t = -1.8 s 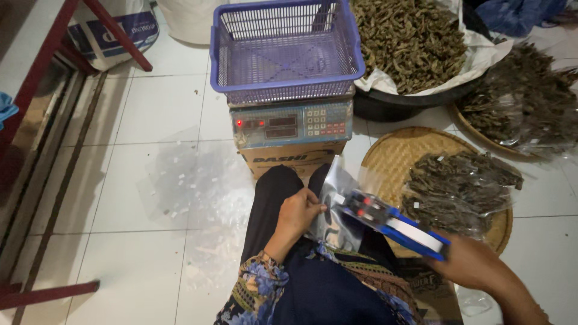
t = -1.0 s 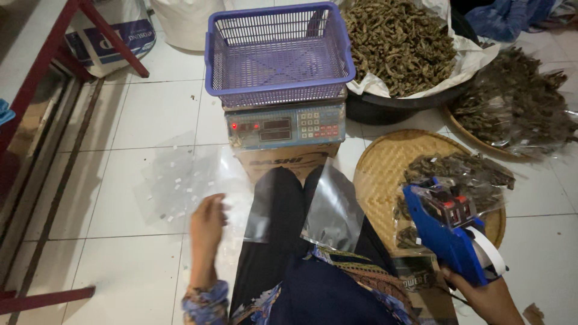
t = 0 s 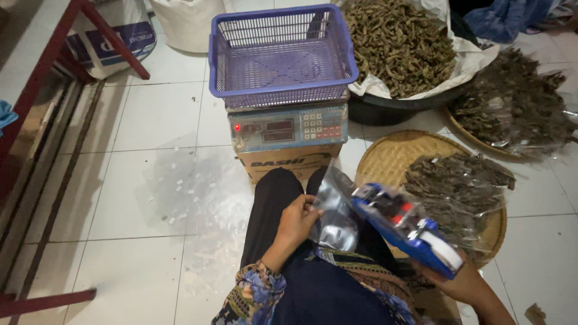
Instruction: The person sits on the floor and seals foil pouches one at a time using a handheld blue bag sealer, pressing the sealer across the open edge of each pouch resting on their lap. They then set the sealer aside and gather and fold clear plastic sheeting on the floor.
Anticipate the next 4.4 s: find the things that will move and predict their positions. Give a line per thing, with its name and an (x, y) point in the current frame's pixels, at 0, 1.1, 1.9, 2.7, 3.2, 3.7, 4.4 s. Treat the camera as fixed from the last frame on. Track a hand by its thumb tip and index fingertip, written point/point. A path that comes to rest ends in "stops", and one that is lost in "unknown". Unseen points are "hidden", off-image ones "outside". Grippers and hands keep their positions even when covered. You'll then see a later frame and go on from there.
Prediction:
blue handheld label gun: (406, 229) (458, 216) (566, 278) (508, 285) (477, 290) hidden hidden
clear plastic pouch: hidden (337, 206) (305, 208) (253, 204) (248, 200) (229, 198) hidden
left hand: (322, 213)/(315, 201) (338, 201)/(314, 177) (294, 197)/(295, 195) (219, 192)/(229, 188) (211, 192)/(218, 187) (187, 198)/(195, 191) (188, 255)/(191, 253)
right hand: (418, 268)/(420, 256) (444, 255)/(453, 244) (527, 269)/(532, 275) (495, 241)/(502, 244) (479, 242)/(483, 242) (449, 207)/(452, 203) (370, 133)/(368, 124)

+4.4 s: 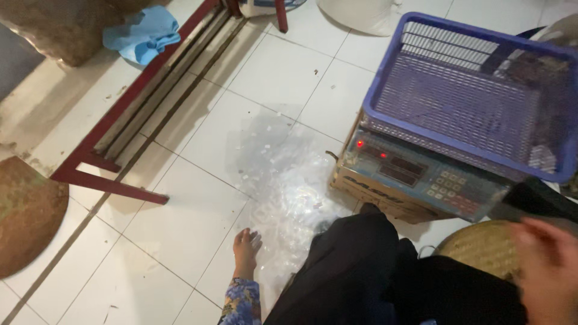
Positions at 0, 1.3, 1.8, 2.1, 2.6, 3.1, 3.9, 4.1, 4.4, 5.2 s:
loose pile of clear plastic pouches: (284, 185) (280, 147) (277, 149) (277, 161) (277, 157) (277, 165) (279, 184) stops
left hand: (247, 221)/(249, 219) (272, 151)/(258, 139) (271, 195)/(254, 186) (247, 260)/(242, 278) (250, 225)/(261, 237) (268, 229)/(270, 246) (278, 260)/(243, 264) (273, 266)/(239, 276) (271, 256)/(252, 262) (282, 260)/(259, 260)
right hand: (517, 238)/(520, 224) (330, 197)/(320, 204) (310, 192)/(311, 188) (303, 189)/(314, 172) (296, 186)/(307, 172) (333, 211)/(360, 211) (359, 219)/(358, 214) (362, 224)/(362, 218) (342, 222)/(344, 220) (337, 224)/(355, 220)

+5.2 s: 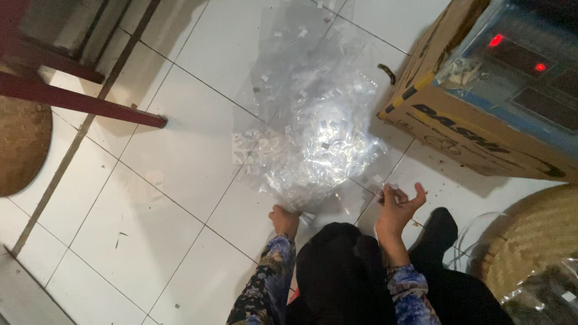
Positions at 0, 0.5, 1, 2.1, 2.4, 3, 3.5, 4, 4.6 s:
loose pile of clear plastic pouches: (309, 117) (310, 122) (312, 121) (314, 114) (311, 104) (305, 85) (303, 76) (297, 71) (297, 71)
small stack of clear plastic pouches: hidden hidden hidden hidden hidden hidden (312, 168) (317, 168) (324, 162)
left hand: (305, 204)/(278, 201) (305, 205)/(283, 195) (306, 214)/(301, 212) (271, 136)/(259, 122) (263, 124)/(234, 109) (304, 140)/(283, 117) (291, 127)/(266, 122) (299, 148)/(295, 150) (311, 162)/(304, 150)
right hand: (388, 173)/(415, 169) (356, 181)/(358, 176) (322, 196)/(325, 200) (407, 198)/(406, 181) (370, 175)/(373, 157) (343, 146)/(376, 153) (330, 145)/(351, 140) (334, 141)/(356, 135) (333, 154)/(342, 143)

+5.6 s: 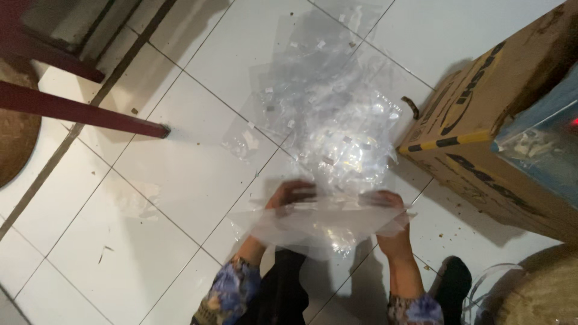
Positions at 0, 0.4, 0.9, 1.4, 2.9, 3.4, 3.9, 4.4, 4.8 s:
small stack of clear plastic pouches: (327, 221) (316, 194) (328, 178) (331, 189) (311, 196) (310, 197) (310, 194) (312, 201) (309, 196)
left hand: (301, 209)/(307, 182) (315, 209)/(288, 158) (302, 170)/(312, 160) (310, 186)/(305, 181) (311, 192)/(306, 183) (310, 192)/(308, 186) (305, 189)/(307, 181) (306, 198)/(306, 187) (303, 195)/(302, 186)
right hand: (363, 205)/(369, 186) (338, 194)/(338, 185) (351, 164)/(357, 148) (380, 168)/(375, 164) (345, 176)/(346, 171) (349, 165)/(351, 163) (346, 175)/(354, 171) (345, 189)/(347, 180) (405, 192)/(404, 185)

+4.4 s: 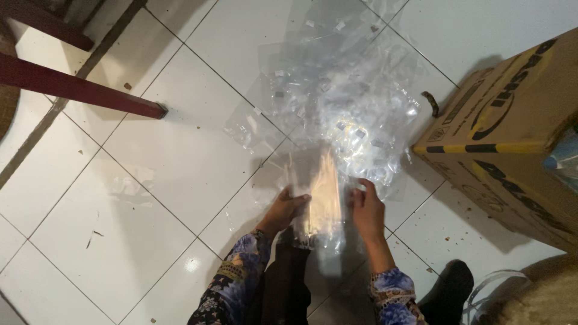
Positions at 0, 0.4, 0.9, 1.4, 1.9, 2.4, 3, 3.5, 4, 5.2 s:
small stack of clear plastic pouches: (318, 197) (315, 191) (309, 190) (315, 201) (307, 201) (301, 194) (288, 186) (289, 186) (301, 191) (291, 188)
left hand: (312, 193)/(312, 181) (309, 190)/(307, 179) (307, 189)/(304, 183) (317, 214)/(323, 208) (305, 199)/(309, 195) (301, 195)/(306, 194) (287, 183)/(292, 178) (291, 184)/(295, 180) (299, 187)/(303, 185) (287, 178)/(292, 180)
right hand: (354, 186)/(356, 176) (417, 193)/(416, 186) (331, 200)/(342, 195) (328, 156)/(330, 161) (416, 134)/(415, 132) (314, 192)/(322, 184) (354, 283)/(388, 265) (355, 279)/(360, 275) (426, 256)/(426, 252) (389, 194)/(397, 189)

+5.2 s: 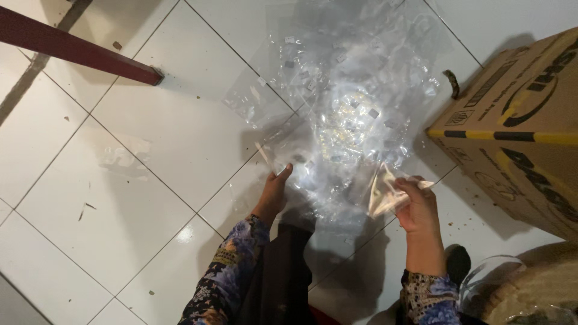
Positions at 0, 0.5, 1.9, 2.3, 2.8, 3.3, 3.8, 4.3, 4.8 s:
small stack of clear plastic pouches: (296, 167) (298, 173) (306, 176) (290, 160) (227, 152) (232, 157) (293, 165) (310, 163) (314, 167)
left hand: (293, 157)/(297, 159) (296, 159)/(300, 163) (291, 152)/(292, 162) (290, 152)/(290, 145) (211, 141)/(207, 134) (227, 152)/(227, 147) (295, 162)/(298, 160) (313, 156)/(295, 147) (317, 161)/(317, 156)
right hand: (399, 178)/(408, 173) (345, 162)/(358, 160) (332, 184)/(338, 169) (335, 174)/(340, 165) (263, 185)/(261, 173) (337, 151)/(344, 144) (306, 167)/(325, 152) (370, 156)/(394, 165) (351, 170)/(359, 160)

